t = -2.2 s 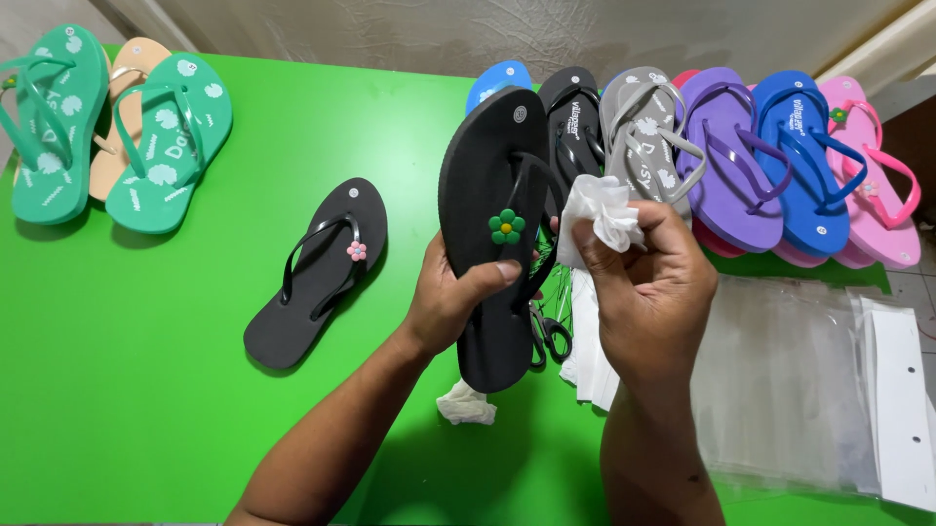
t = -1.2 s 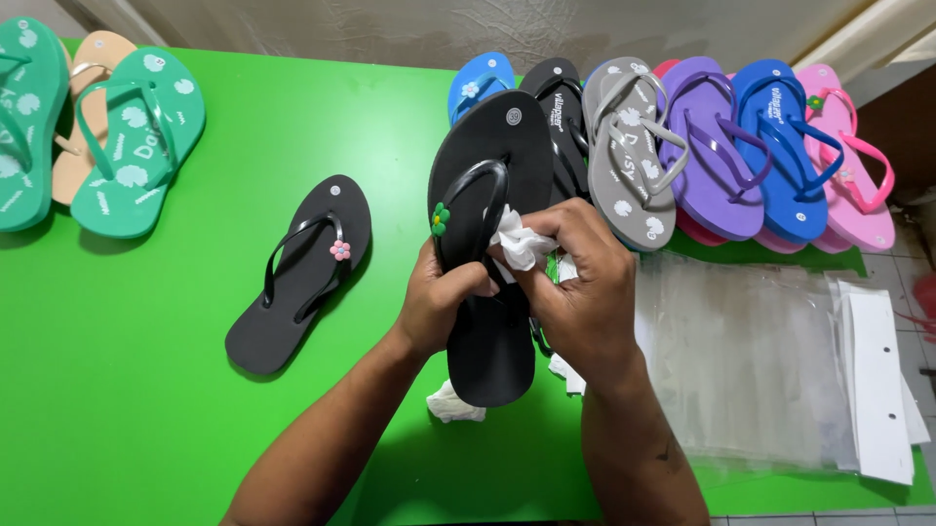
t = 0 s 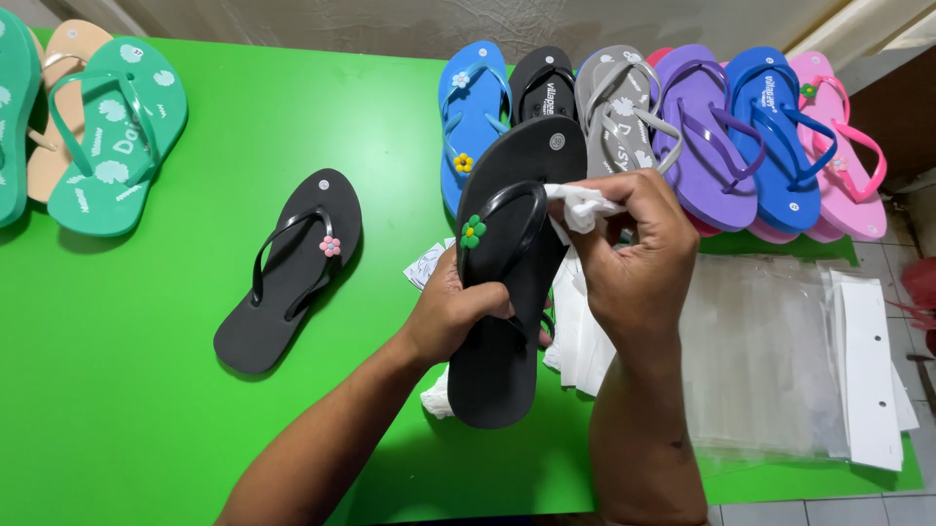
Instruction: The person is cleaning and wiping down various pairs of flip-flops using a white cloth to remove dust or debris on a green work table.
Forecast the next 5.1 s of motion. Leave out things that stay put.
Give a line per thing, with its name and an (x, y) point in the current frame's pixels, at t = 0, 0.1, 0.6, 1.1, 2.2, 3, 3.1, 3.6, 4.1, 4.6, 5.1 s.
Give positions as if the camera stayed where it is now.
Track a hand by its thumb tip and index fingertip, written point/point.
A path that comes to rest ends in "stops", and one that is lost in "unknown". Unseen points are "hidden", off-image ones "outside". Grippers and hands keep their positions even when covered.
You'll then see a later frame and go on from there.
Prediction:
black flip-flop with green flower: (510, 267) (515, 273) (493, 246) (510, 261) (441, 211) (361, 191) (359, 190) (363, 187) (407, 193) (435, 204) (475, 228)
white wiping cloth: (581, 206) (598, 183) (528, 259) (653, 172) (494, 265) (480, 230) (504, 216) (471, 250) (448, 301) (516, 216) (511, 229)
left hand: (511, 310)/(533, 282) (518, 316)/(534, 282) (497, 288)/(508, 268) (547, 274)/(536, 268) (387, 187)/(418, 164) (293, 189)/(361, 140) (283, 184)/(370, 143) (302, 175)/(392, 165) (459, 202)/(422, 158) (447, 199)/(452, 172) (504, 235)/(501, 203)
right hand: (560, 195)/(573, 201) (578, 181)/(603, 197) (513, 269)/(520, 269) (639, 163)/(659, 177) (482, 273)/(498, 284) (460, 236)/(488, 242) (483, 219)/(509, 232) (448, 262)/(476, 256) (462, 296)/(446, 294) (496, 234)/(516, 203) (505, 225)/(509, 218)

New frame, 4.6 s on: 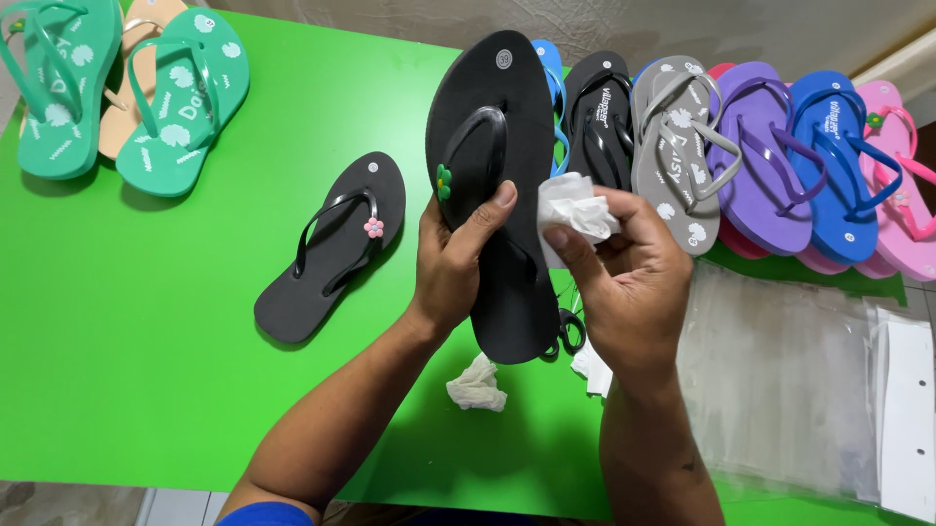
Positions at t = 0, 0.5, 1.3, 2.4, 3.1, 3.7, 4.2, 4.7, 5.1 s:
black flip-flop with green flower: (494, 194) (534, 221) (537, 231) (484, 220) (552, 276) (502, 218) (398, 195) (392, 213) (474, 220)
white wiping cloth: (575, 213) (568, 226) (577, 238) (567, 275) (718, 194) (712, 188) (490, 318) (529, 280) (489, 295)
left hand: (509, 189)/(513, 164) (559, 231)/(559, 200) (547, 223)/(555, 216) (478, 176)/(473, 164) (542, 279)/(553, 189) (492, 213)/(496, 203) (392, 156)/(426, 125) (336, 137)/(432, 161) (456, 158)/(463, 123)
right hand: (553, 229)/(576, 201) (561, 221)/(567, 215) (564, 245)/(574, 237) (545, 292)/(562, 282) (701, 199)/(720, 177) (691, 192)/(725, 182) (477, 313)/(482, 305) (511, 293)/(524, 270) (492, 289)/(490, 282)

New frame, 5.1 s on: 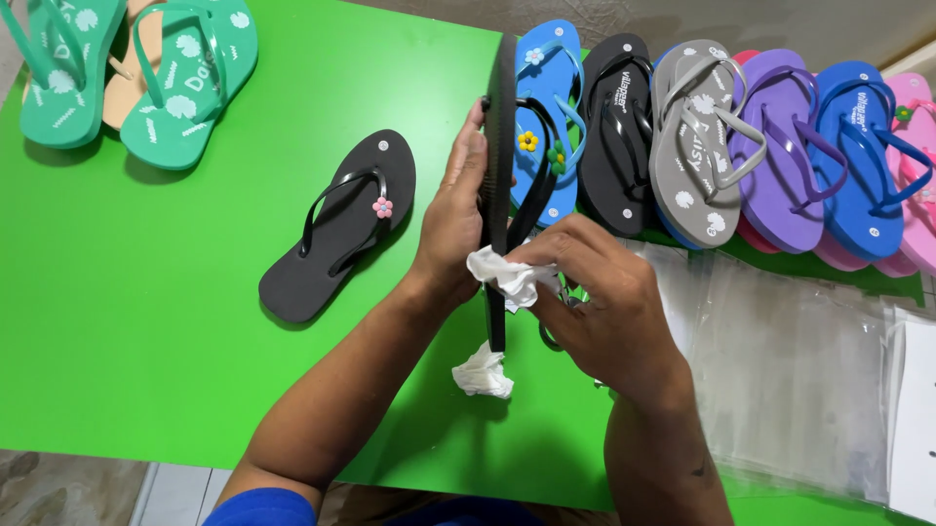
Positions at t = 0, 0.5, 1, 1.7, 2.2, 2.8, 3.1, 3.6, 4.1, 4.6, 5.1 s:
black flip-flop with green flower: (500, 193) (576, 242) (607, 274) (492, 186) (357, 238) (329, 271) (323, 261) stops
black flip-flop with pink flower: (341, 226) (341, 226) (341, 226) (341, 226) (341, 226) (341, 226) (341, 226) (454, 278) (466, 249) (473, 214) (547, 229)
white wiping cloth: (507, 276) (630, 240) (779, 182) (775, 180) (781, 189) (814, 201) (846, 199) (829, 221) (745, 223) (550, 272) (677, 222)
left hand: (475, 134)/(482, 100) (576, 200)/(601, 149) (601, 325)/(648, 198) (474, 154)/(491, 147) (339, 180)/(351, 205) (293, 205)/(286, 233) (357, 188)/(335, 178) (419, 170)/(369, 156) (453, 156)/(413, 171) (513, 152)/(472, 156) (558, 217)/(588, 200)
right hand: (510, 270)/(509, 263) (599, 240)/(638, 238) (764, 181)/(786, 189) (755, 173)/(783, 185) (764, 187)/(798, 193) (801, 198)/(832, 206) (805, 212)/(843, 210) (768, 211)/(815, 231) (684, 217)/(725, 215) (522, 280)/(523, 273) (642, 230)/(648, 217)

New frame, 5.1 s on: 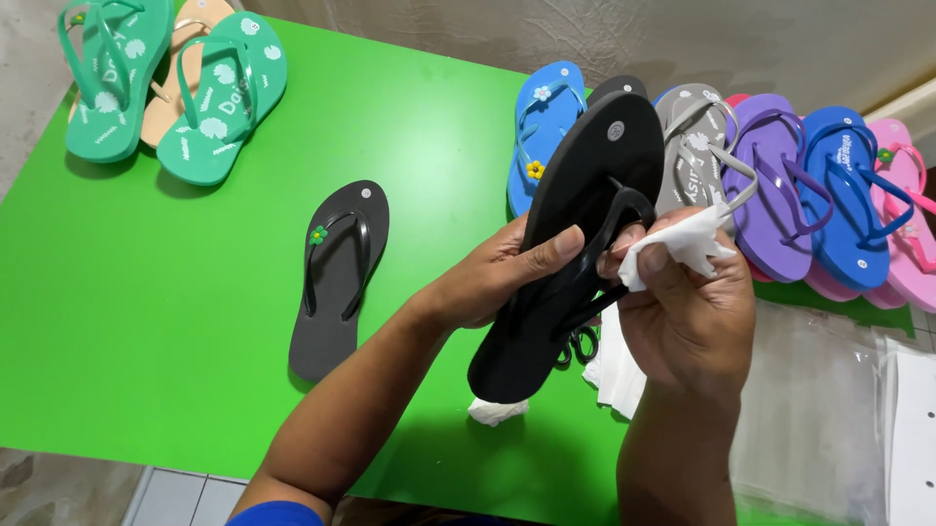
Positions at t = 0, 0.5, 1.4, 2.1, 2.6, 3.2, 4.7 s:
black flip-flop with pink flower: (567, 245) (572, 272) (575, 303) (582, 303) (577, 267) (582, 272) (563, 253)
white wiping cloth: (679, 245) (747, 220) (623, 238) (679, 206) (684, 215) (690, 204) (556, 288)
left hand: (571, 239)/(597, 225) (597, 312)/(612, 222) (595, 344)/(615, 289) (597, 345)/(614, 293) (592, 305)/(609, 266) (603, 322)/(611, 253) (541, 255)/(565, 195)
right hand: (648, 252)/(652, 241) (713, 214)/(739, 213) (605, 229)/(628, 238) (655, 202)/(691, 222) (655, 206)/(698, 236) (662, 200)/(697, 229) (570, 278)/(568, 283)

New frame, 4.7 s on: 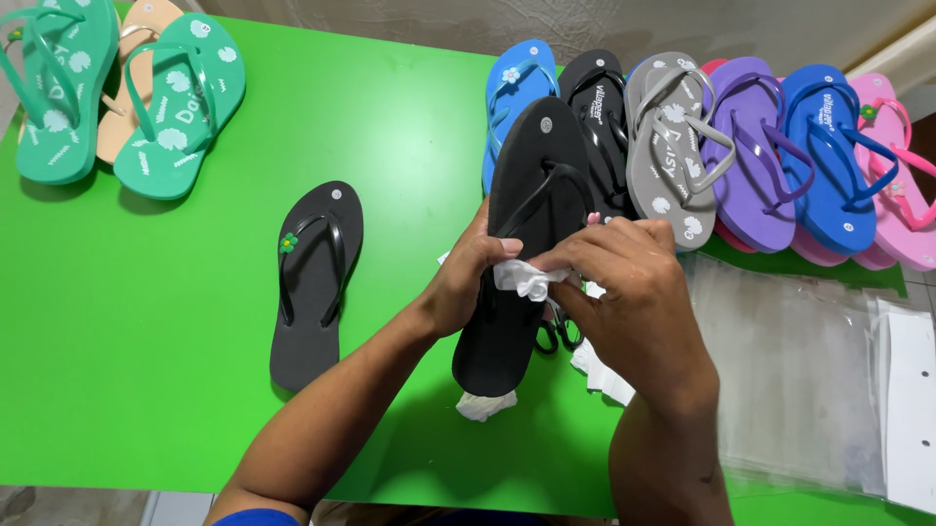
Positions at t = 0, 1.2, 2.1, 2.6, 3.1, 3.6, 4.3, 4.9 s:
black flip-flop with pink flower: (521, 245) (506, 214) (529, 237) (544, 257) (511, 220) (516, 224) (533, 245) (495, 207)
white wiping cloth: (526, 279) (569, 214) (583, 225) (660, 185) (554, 237) (548, 261) (645, 193) (627, 206)
left hand: (510, 245)/(534, 180) (512, 255)/(501, 213) (525, 273)/(528, 233) (544, 303)/(555, 231) (512, 265)/(510, 213) (505, 266)/(508, 213) (534, 293)/(535, 247) (456, 201)/(516, 177)
right hand: (541, 268)/(538, 273) (553, 223)/(584, 206) (555, 234)/(590, 228) (643, 176)/(679, 198) (535, 241)/(559, 248) (552, 272)/(557, 266) (628, 182)/(657, 215) (603, 208)/(641, 219)

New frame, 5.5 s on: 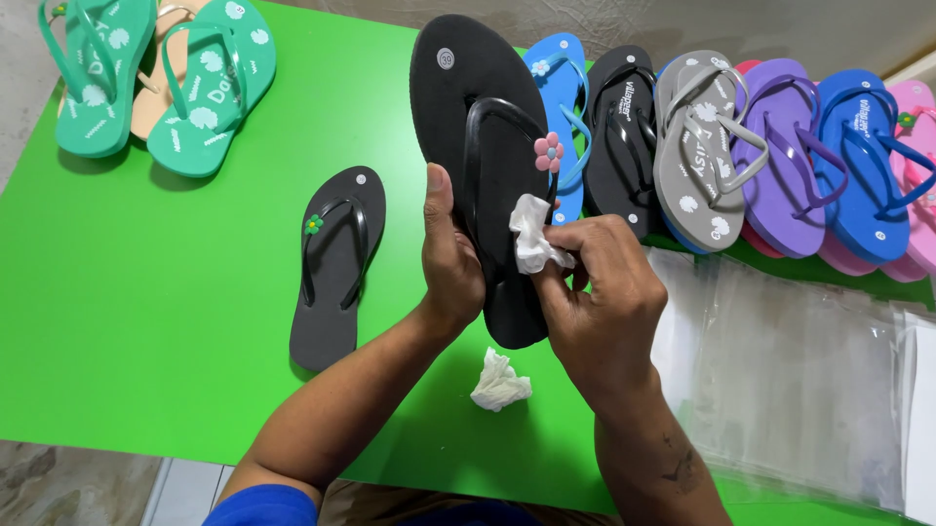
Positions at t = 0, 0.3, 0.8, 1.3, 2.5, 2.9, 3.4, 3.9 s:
black flip-flop with pink flower: (488, 178) (439, 164) (422, 165) (388, 157) (470, 194) (525, 243) (536, 310) (551, 301)
white wiping cloth: (537, 237) (515, 268) (561, 223) (512, 270) (571, 307) (614, 238) (731, 213) (734, 167)
left hand: (434, 170)/(529, 155) (375, 169)/(479, 142) (351, 168)/(455, 128) (345, 194)/(356, 133) (444, 138)/(459, 121) (535, 182)/(555, 172) (557, 284)/(596, 252) (549, 242)/(571, 270)
right hand: (543, 237)/(546, 247) (504, 273)/(523, 269) (536, 219)/(565, 229) (491, 279)/(511, 270) (539, 325)/(556, 310) (591, 245)/(622, 235) (729, 214)/(728, 183) (722, 164)/(739, 166)

